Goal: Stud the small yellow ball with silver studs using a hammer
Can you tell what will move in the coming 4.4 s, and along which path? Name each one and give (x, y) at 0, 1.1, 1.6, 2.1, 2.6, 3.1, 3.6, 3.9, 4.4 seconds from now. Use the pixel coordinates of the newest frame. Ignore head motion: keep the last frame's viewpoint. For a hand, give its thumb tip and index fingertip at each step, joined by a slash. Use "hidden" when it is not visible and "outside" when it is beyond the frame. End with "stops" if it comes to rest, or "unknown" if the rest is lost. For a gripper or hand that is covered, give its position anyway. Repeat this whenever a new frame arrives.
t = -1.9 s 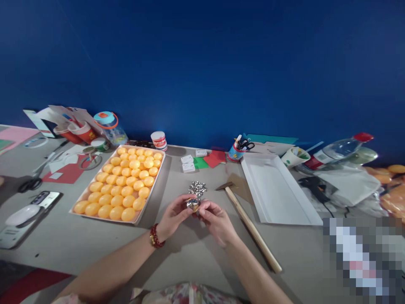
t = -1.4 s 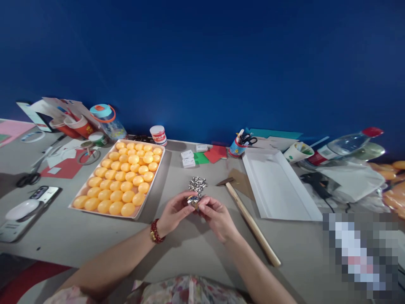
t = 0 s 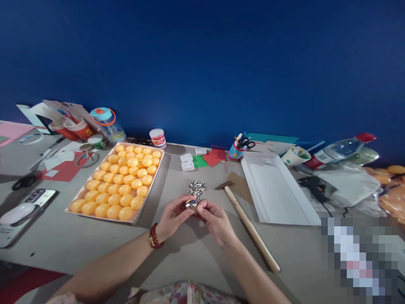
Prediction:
left hand: (192, 210)/(195, 199) (192, 210)/(195, 199) (192, 211)/(195, 199) (193, 211)/(195, 200) (192, 214)/(196, 204) (193, 217)/(196, 208) (192, 217)/(196, 209) (193, 217)/(197, 210) (190, 214)/(194, 204)
right hand: (200, 208)/(200, 210) (199, 208)/(199, 211) (199, 208)/(200, 212) (199, 208)/(200, 212) (199, 209)/(200, 213) (199, 209)/(200, 213) (199, 211)/(200, 215) (200, 212)/(201, 215) (225, 202)/(226, 202)

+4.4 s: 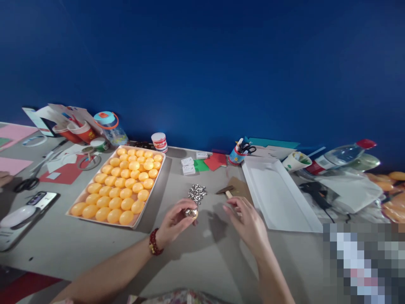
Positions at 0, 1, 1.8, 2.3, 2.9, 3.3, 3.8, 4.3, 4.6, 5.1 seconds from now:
wooden-handled hammer: (239, 213) (226, 231) (225, 238) (226, 245) (225, 242) (222, 243) (240, 227) (243, 228) (244, 228) (253, 239)
right hand: (226, 207)/(227, 207) (225, 228)/(217, 218) (225, 237)/(217, 226) (227, 246)/(217, 232) (225, 243)/(215, 231) (222, 244)/(213, 233) (236, 223)/(233, 214) (239, 222)/(236, 215) (240, 221)/(236, 214) (207, 224)/(201, 208)

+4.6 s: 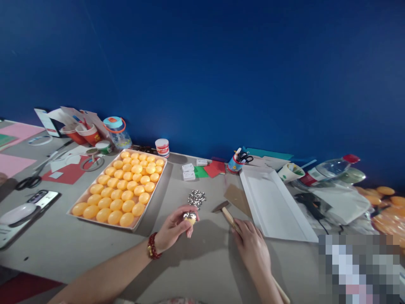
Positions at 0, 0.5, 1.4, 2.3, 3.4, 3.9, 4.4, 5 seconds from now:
yellow ball with silver studs: (189, 218) (197, 219) (197, 221) (197, 222) (181, 220) (182, 221) (194, 220) (195, 227)
wooden-handled hammer: (241, 235) (250, 245) stops
left hand: (189, 221)/(196, 210) (196, 225)/(199, 209) (193, 216)/(200, 214) (193, 211)/(205, 219) (187, 206)/(186, 220) (185, 204)/(187, 220) (196, 227)/(199, 207) (200, 237)/(205, 218)
right hand: (238, 228)/(234, 221) (206, 228)/(201, 212) (196, 227)/(196, 212) (194, 228)/(195, 215) (191, 233)/(195, 209) (192, 232)/(196, 210) (203, 222)/(199, 211) (200, 229)/(195, 220)

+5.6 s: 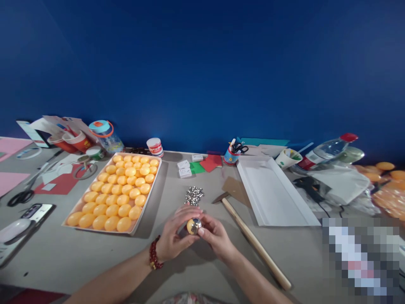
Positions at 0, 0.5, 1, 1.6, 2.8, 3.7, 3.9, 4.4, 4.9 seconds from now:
yellow ball with silver studs: (194, 226) (194, 226) (188, 217) (184, 210) (188, 213) (193, 215) stops
small silver stud: hidden hidden hidden hidden (204, 211) (201, 223) (199, 222) (196, 221) (196, 219)
left hand: (198, 238)/(200, 216) (198, 236)/(199, 214) (191, 224)/(192, 207) (189, 215)/(187, 202) (191, 220)/(191, 204) (194, 223)/(194, 207) stops
right hand: (199, 230)/(193, 223) (200, 229)/(193, 223) (201, 220)/(192, 213) (203, 209)/(196, 204) (205, 209)/(208, 210) (203, 220)/(203, 221) (201, 223)/(203, 224) (200, 221)/(200, 224) (200, 220)/(201, 223)

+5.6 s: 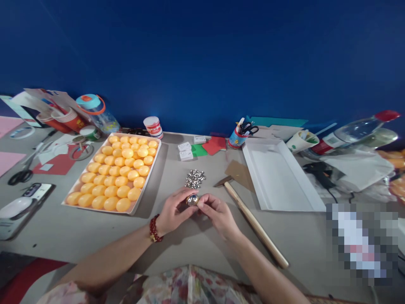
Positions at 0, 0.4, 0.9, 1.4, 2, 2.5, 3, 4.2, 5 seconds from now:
yellow ball with silver studs: (192, 200) (193, 200) (193, 203) (194, 203) (193, 203) (194, 204) (194, 205) (187, 194) (192, 201)
wooden-handled hammer: (249, 217) (249, 217) (249, 217) (249, 217) (249, 217) (249, 217) (249, 217) (244, 206) (217, 214)
left hand: (195, 207)/(198, 193) (196, 208)/(198, 193) (195, 209)/(199, 197) (195, 210)/(199, 197) (197, 210)/(199, 197) (197, 211)/(200, 198) (197, 211)/(200, 199) (189, 201)/(190, 186) (191, 210)/(196, 192)
right hand: (200, 203)/(201, 206) (200, 203)/(201, 205) (200, 203)/(201, 207) (200, 204)/(201, 207) (201, 203)/(202, 207) (200, 204)/(202, 208) (200, 205)/(203, 209) (241, 201)/(235, 196) (198, 201)/(203, 192)

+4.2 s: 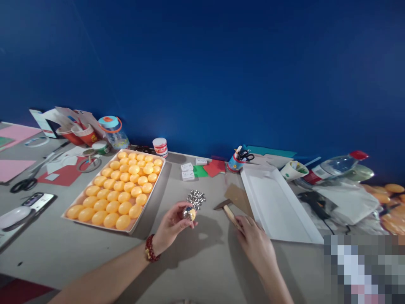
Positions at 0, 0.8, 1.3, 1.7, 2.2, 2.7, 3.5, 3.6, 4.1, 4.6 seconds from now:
yellow ball with silver studs: (189, 215) (193, 222) (193, 224) (193, 225) (184, 214) (182, 211) (184, 213) (184, 212) (185, 212) (181, 212)
wooden-handled hammer: (243, 233) (216, 241) (216, 243) (215, 244) (222, 234) (219, 233) (217, 236) (217, 237) (223, 231) (220, 233)
left hand: (191, 222)/(192, 207) (193, 231)/(198, 214) (195, 231)/(199, 217) (194, 231)/(198, 218) (192, 221)/(191, 208) (188, 218)/(188, 205) (191, 219)/(190, 205) (191, 219)/(190, 205) (186, 217)/(189, 205) (179, 205)/(186, 205)
right hand: (240, 227)/(234, 221) (199, 223)/(204, 213) (199, 227)/(202, 218) (198, 229)/(200, 221) (211, 228)/(206, 218) (211, 229)/(206, 219) (208, 231)/(203, 217) (208, 232)/(202, 217) (214, 225)/(210, 215) (211, 226)/(207, 215)

